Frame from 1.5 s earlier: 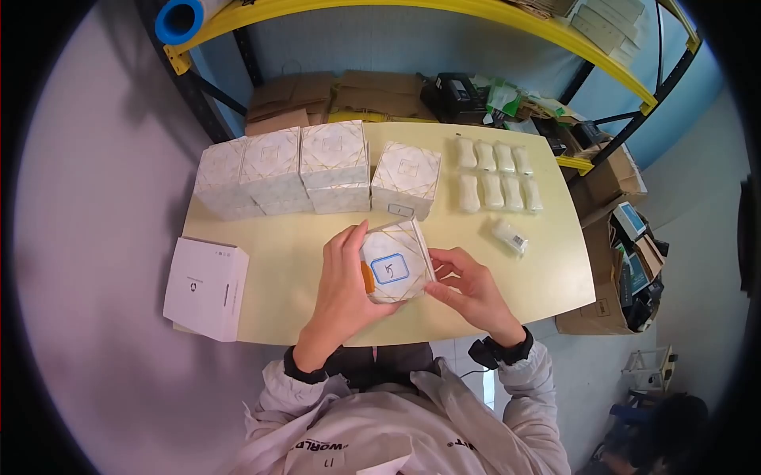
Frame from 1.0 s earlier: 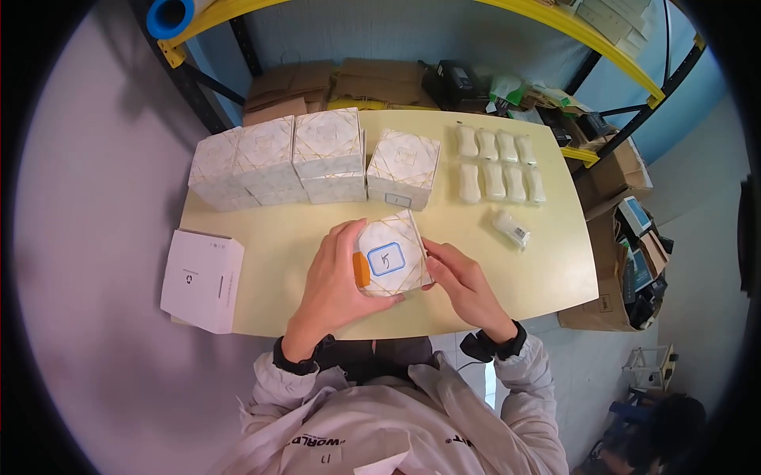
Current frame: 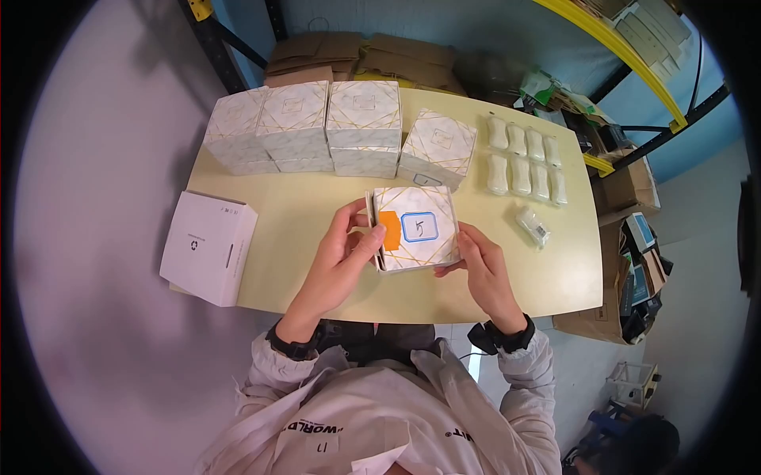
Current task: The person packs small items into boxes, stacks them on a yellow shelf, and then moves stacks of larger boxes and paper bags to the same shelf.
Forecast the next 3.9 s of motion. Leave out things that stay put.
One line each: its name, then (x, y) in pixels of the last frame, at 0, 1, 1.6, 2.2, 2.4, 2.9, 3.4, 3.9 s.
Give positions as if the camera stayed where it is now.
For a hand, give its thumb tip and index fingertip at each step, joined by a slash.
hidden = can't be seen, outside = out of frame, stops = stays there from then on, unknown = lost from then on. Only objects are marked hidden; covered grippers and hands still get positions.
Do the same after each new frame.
white marbled box with orange sticker and label 5: (413, 228) (433, 230) (417, 229) (417, 234) (415, 240) (413, 238) (414, 230) (413, 231)
left hand: (381, 231)/(369, 203) (399, 266)/(389, 223) (387, 251)/(363, 201) (393, 248)/(372, 205) (404, 264)/(383, 211) (414, 272)/(383, 205) (424, 273)/(384, 206) (415, 262)/(378, 212)
right hand: (462, 234)/(441, 231) (452, 250)/(452, 212) (450, 252)/(455, 207) (447, 254)/(449, 217) (442, 253)/(438, 228) (427, 261)/(440, 208) (438, 259)/(446, 212) (436, 265)/(448, 221)

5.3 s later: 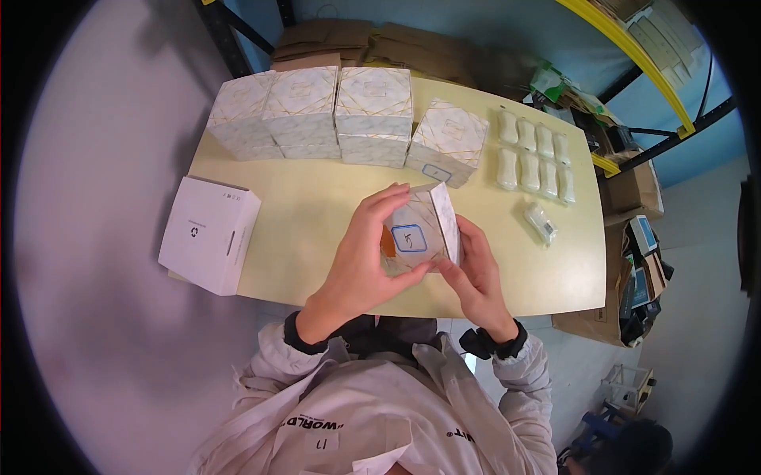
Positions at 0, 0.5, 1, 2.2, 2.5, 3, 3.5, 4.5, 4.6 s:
white marbled box with orange sticker and label 5: (421, 228) (423, 238) (426, 238) (447, 216) (445, 219) (444, 228) (444, 230) (429, 236) (427, 235)
left hand: (430, 264)/(406, 195) (430, 279)/(424, 197) (429, 278)/(433, 201) (405, 250)/(393, 204) (398, 244)/(397, 205) (412, 251)/(396, 220) (398, 243)/(396, 232) (407, 256)/(389, 218) (406, 255)/(389, 211)
right hand: (439, 263)/(447, 215) (448, 252)/(461, 213) (448, 255)/(460, 215) (490, 235)/(481, 216) (473, 242)/(470, 213) (479, 244)/(476, 211) (489, 238)/(483, 218) (475, 243)/(470, 213) (464, 245)/(464, 211)

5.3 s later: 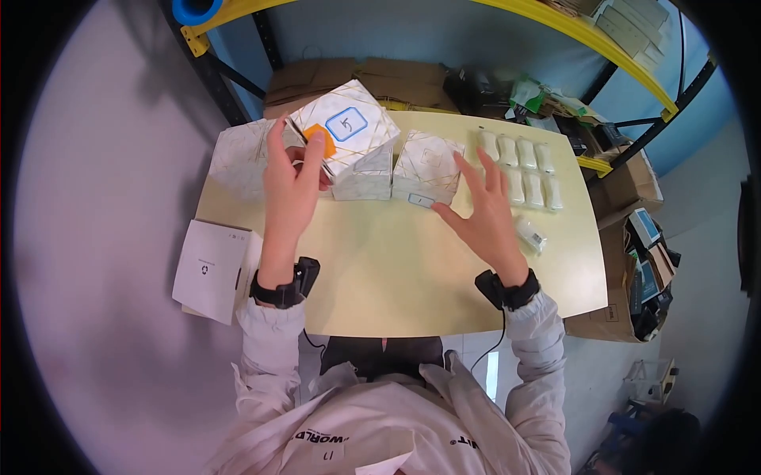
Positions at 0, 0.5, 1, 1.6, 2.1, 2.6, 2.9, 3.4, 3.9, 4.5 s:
white marbled box with gold lines: (427, 170) (428, 170) (436, 220) (420, 247) (422, 238) (400, 250) (375, 253) (391, 254) (390, 258) (390, 265)
left hand: (320, 133)/(298, 122) (297, 131)/(279, 131) (376, 234)/(373, 223) (379, 259)/(380, 236) (378, 252)/(380, 230) (396, 292)/(355, 209) (383, 283)/(340, 213) (381, 275)/(349, 219) (383, 274)/(374, 232) (383, 272)/(374, 236)
right hand: (445, 200)/(464, 155) (434, 192)/(464, 137) (446, 259)/(477, 186) (453, 266)/(463, 216) (463, 255)/(464, 213) (442, 243)/(423, 238) (411, 269)/(419, 229) (417, 279)/(418, 240) (422, 277)/(422, 240) (438, 266)/(430, 239)

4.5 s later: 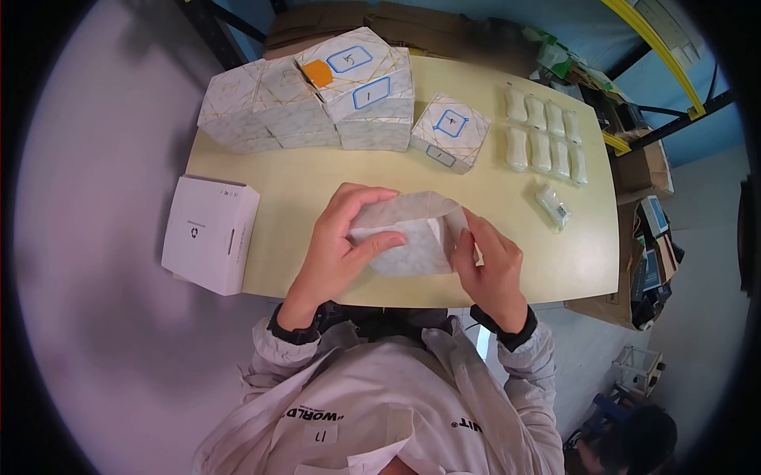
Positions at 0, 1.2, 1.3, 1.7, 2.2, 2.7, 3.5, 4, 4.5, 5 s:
white marbled box with gold lines: (410, 232) (382, 221) (376, 210) (368, 207) (393, 207) (395, 196) (392, 195) (393, 197) (401, 199) (411, 202)
left hand: (400, 239)/(391, 196) (360, 208)/(352, 196) (346, 201)/(339, 195) (332, 196)/(333, 188) (357, 175)/(344, 156) (359, 190)/(340, 162) (370, 221)/(356, 201) (369, 222)/(356, 208) (373, 222)/(359, 215) (388, 239)/(377, 209)
right hand: (463, 235)/(458, 204) (402, 145)/(405, 101) (415, 144)/(447, 88) (431, 253)/(437, 231) (429, 279)/(442, 252) (445, 269)/(458, 238) (520, 187)/(533, 187) (548, 185)/(565, 182) (551, 217)/(563, 204) (541, 219)/(552, 209)

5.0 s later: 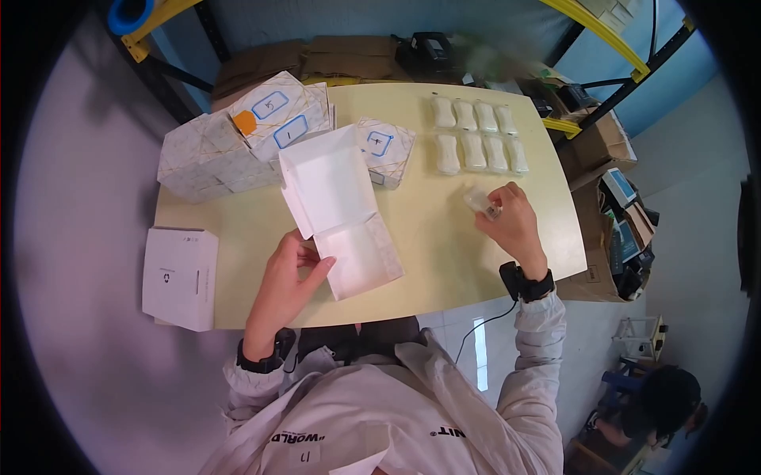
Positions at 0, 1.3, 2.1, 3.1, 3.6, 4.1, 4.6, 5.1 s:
white marbled box with gold lines: (345, 223) (348, 229) (346, 224) (348, 226) (348, 227) (351, 235) (361, 254) (365, 269)
small white item in clear wrapper: (483, 204) (370, 247) (340, 254) (344, 270) (344, 270) (344, 270) (344, 270) hidden
left hand: (328, 260)/(316, 235) (323, 256)/(316, 233) (322, 257)/(315, 234) (312, 241)/(299, 204) (307, 238)/(299, 203) (311, 251)/(302, 211) (338, 290)/(310, 230) (359, 331)/(333, 266)
right hand: (481, 216)/(492, 204) (384, 262)/(388, 234) (347, 262)/(354, 230) (399, 219)/(409, 216) (400, 213)/(397, 177) (403, 225)/(397, 191) (406, 253)/(404, 209) (408, 297)/(400, 260)

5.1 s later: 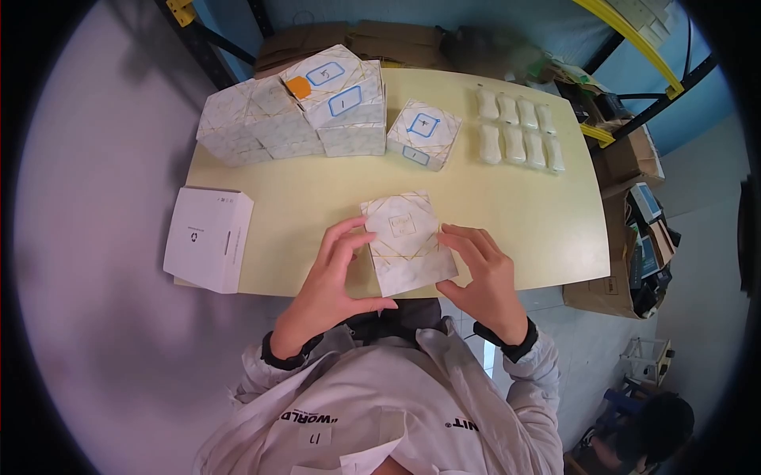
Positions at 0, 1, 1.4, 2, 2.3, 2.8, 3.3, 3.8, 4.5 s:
white marbled box with gold lines: (407, 242) (402, 236) (409, 236) (405, 226) (406, 224) stops
left hand: (392, 305)/(376, 236) (368, 272)/(378, 231) (378, 256)/(369, 212) (384, 243)/(365, 193) (373, 238)/(357, 192) (364, 233)/(360, 186) (363, 220)/(367, 186) (365, 216)/(368, 190) (364, 211)/(368, 188)
right hand: (445, 276)/(442, 236) (433, 280)/(436, 240) (444, 252)/(450, 214) (454, 234)/(452, 207) (454, 226)/(454, 206) (451, 216)/(450, 204) (453, 209)/(452, 204) stops

